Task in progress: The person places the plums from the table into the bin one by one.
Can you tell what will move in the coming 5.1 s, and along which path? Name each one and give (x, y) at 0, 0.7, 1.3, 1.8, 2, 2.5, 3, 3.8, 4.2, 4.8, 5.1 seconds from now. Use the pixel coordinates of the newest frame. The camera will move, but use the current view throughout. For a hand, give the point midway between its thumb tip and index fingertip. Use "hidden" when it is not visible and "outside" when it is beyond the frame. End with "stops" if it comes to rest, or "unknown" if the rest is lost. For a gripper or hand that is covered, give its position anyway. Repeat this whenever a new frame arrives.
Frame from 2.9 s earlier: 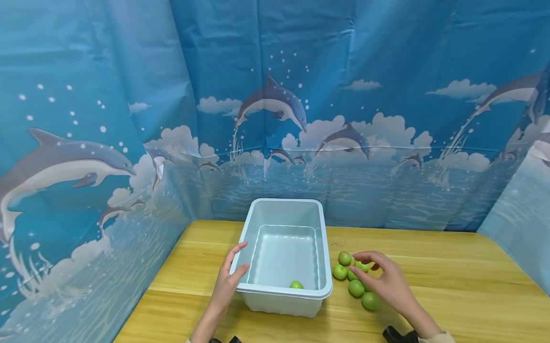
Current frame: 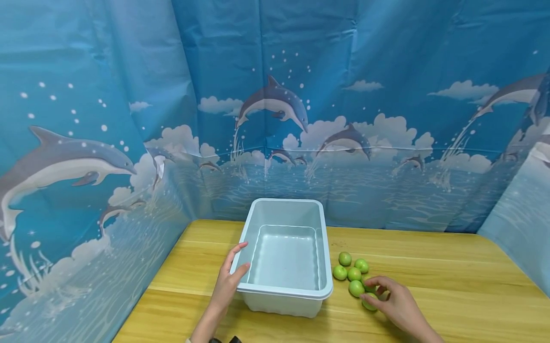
green plum: (370, 302) (370, 300) (370, 302) (370, 303) (370, 303) (370, 303) (371, 302) (372, 301) (372, 297) (371, 289) (370, 285)
right hand: (369, 291) (370, 295) (372, 301) (373, 301) (373, 302) (372, 301) (373, 300) (373, 298) (373, 292) (374, 286) (373, 282)

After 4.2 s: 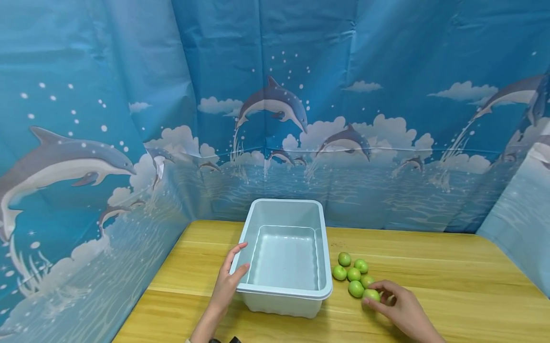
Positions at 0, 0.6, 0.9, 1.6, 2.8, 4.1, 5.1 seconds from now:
green plum: (371, 297) (370, 289) (369, 286) (365, 279) (350, 271) (341, 264) (334, 262)
right hand: (373, 293) (373, 286) (372, 283) (368, 277) (354, 270) (345, 264) (338, 263)

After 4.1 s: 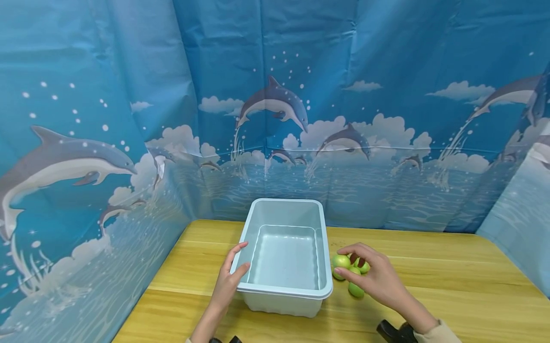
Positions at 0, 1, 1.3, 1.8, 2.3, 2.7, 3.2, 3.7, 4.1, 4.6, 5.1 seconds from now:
green plum: (341, 263) (335, 260) (332, 259) (327, 259) (324, 259) (321, 259) (318, 259) (314, 260) (313, 261) (312, 263) (295, 285)
right hand: (346, 263) (339, 261) (336, 261) (331, 260) (328, 261) (326, 260) (323, 260) (320, 261) (318, 261) (317, 263) (321, 262)

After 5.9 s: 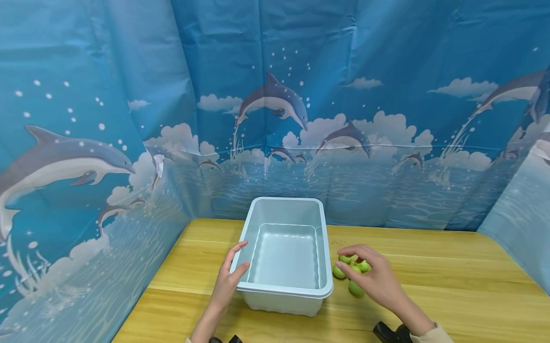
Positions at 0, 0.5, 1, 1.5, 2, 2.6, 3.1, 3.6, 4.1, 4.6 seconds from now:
right hand: (346, 259) (362, 260) (368, 264) (370, 267) (370, 272) (369, 275) (371, 277) (373, 279) stops

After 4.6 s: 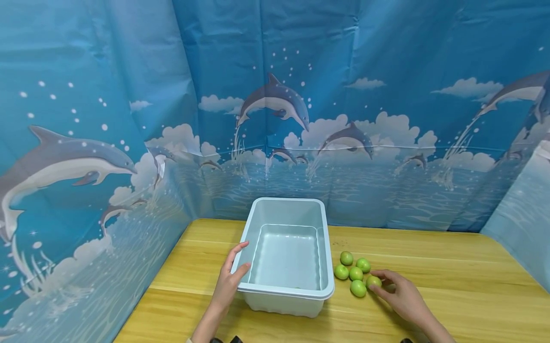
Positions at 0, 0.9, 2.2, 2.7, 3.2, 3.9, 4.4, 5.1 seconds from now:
green plum: (374, 283) (373, 278) (368, 273) (363, 270) (355, 268) (338, 262) (334, 262) (325, 261)
right hand: (377, 279) (377, 273) (372, 268) (368, 266) (361, 265) (345, 259) (340, 260) (333, 260)

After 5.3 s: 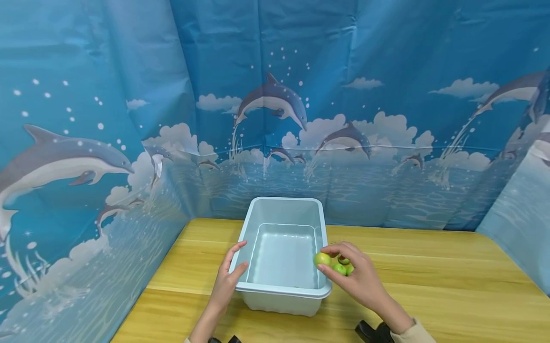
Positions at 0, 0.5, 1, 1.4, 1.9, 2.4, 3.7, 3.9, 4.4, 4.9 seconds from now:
green plum: (322, 260) (316, 260) (312, 261) (311, 262) (282, 281) stops
right hand: (329, 259) (323, 261) (319, 261) (317, 263) (319, 262) (335, 257) (352, 268) (353, 271) (355, 277) (356, 278)

